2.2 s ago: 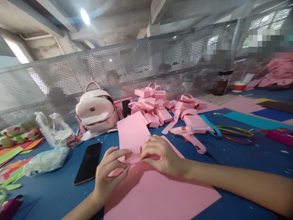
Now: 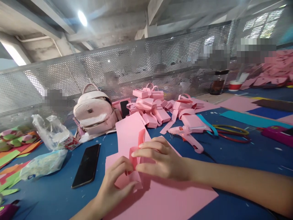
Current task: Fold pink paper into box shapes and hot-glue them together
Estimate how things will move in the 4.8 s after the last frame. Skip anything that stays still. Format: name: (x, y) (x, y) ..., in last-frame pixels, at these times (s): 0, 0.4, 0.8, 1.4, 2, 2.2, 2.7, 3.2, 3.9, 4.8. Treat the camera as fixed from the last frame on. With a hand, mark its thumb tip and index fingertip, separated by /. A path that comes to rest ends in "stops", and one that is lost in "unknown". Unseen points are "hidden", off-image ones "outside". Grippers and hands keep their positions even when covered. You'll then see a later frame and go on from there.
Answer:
folded pink paper box: (135, 162) (133, 154) (138, 148) (132, 148) (130, 148) (130, 149) (132, 149) (134, 142) (138, 149) (133, 154)
left hand: (138, 179)/(134, 176) (133, 170)/(135, 177) (126, 163)/(130, 166) (127, 160)/(131, 156) (123, 155)/(126, 155) (125, 155)/(128, 156) (123, 153)/(126, 158) (137, 178)/(138, 156) (123, 166)/(133, 157) (126, 166)/(128, 155)
right hand: (139, 163)/(138, 167) (138, 163)/(133, 146) (140, 155)/(140, 131) (137, 157)/(137, 143) (143, 156)/(139, 155) (141, 158)/(136, 154) (139, 156)/(139, 160) (135, 153)/(140, 162) (137, 149)/(131, 155) (135, 155)/(136, 164)

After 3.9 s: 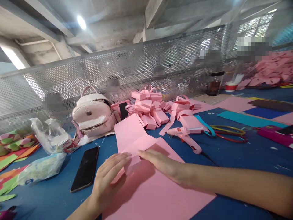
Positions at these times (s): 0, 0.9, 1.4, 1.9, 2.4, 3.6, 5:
folded pink paper box: (136, 151) (131, 156) (131, 155) (129, 154) (133, 156) (141, 157) (139, 153)
pink hot glue gun: (183, 134) (183, 134) (183, 134) (183, 134) (183, 134) (167, 151) (156, 153)
left hand: (122, 168)/(131, 158) (125, 168)/(127, 156) (124, 166)/(126, 155) (124, 164)/(125, 152) (128, 169)/(130, 156) (126, 169)/(134, 159) (125, 166)/(132, 157)
right hand: (136, 151)/(130, 157) (133, 157)/(135, 166) (134, 152)/(141, 162) (134, 158)/(138, 158) (155, 162)/(152, 161) (172, 158)/(176, 166) (158, 161)/(159, 168)

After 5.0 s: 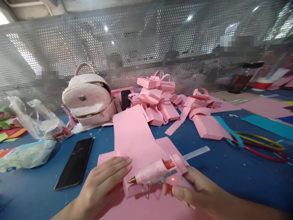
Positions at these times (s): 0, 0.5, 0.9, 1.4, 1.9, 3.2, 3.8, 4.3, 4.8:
pink hot glue gun: (168, 173) (172, 174) (170, 176) (170, 179) (173, 178) (171, 179) (176, 176) (179, 176) (182, 174)
right hand: (170, 184)/(165, 183) (177, 189)/(166, 187) (172, 189)/(162, 183) (172, 193)/(164, 187) (173, 187)/(164, 184) (171, 190)/(159, 183) (177, 189)/(167, 189) (180, 188)/(182, 197) (182, 187)/(187, 196)

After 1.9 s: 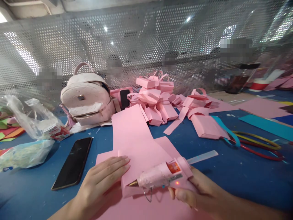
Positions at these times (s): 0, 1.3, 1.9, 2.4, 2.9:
pink hot glue gun: (170, 175) (168, 176) (172, 174) (176, 174) (179, 172)
right hand: (170, 184)/(161, 182) (169, 188)/(156, 181) (174, 187)/(165, 187) (177, 185)/(179, 195) (179, 184)/(185, 193)

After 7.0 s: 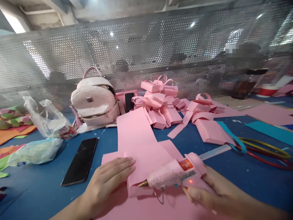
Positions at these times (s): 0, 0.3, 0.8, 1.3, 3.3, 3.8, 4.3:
pink hot glue gun: (182, 173) (174, 173) (176, 173) (178, 173) (184, 173) (190, 175) (196, 177)
right hand: (183, 185)/(180, 184) (175, 181)/(168, 171) unknown

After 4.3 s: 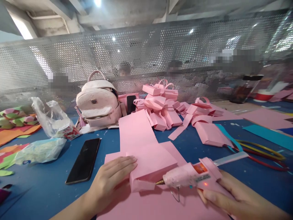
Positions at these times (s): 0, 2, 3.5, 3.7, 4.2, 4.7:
folded pink paper box: (149, 164) (147, 174) (139, 170) (137, 170) (134, 174) (132, 175)
pink hot glue gun: (196, 175) (217, 155) stops
left hand: (129, 177)/(137, 165) (127, 184)/(136, 172) (119, 165)/(124, 142) (119, 167)/(125, 143) (119, 171)/(128, 149) (118, 168)/(130, 150)

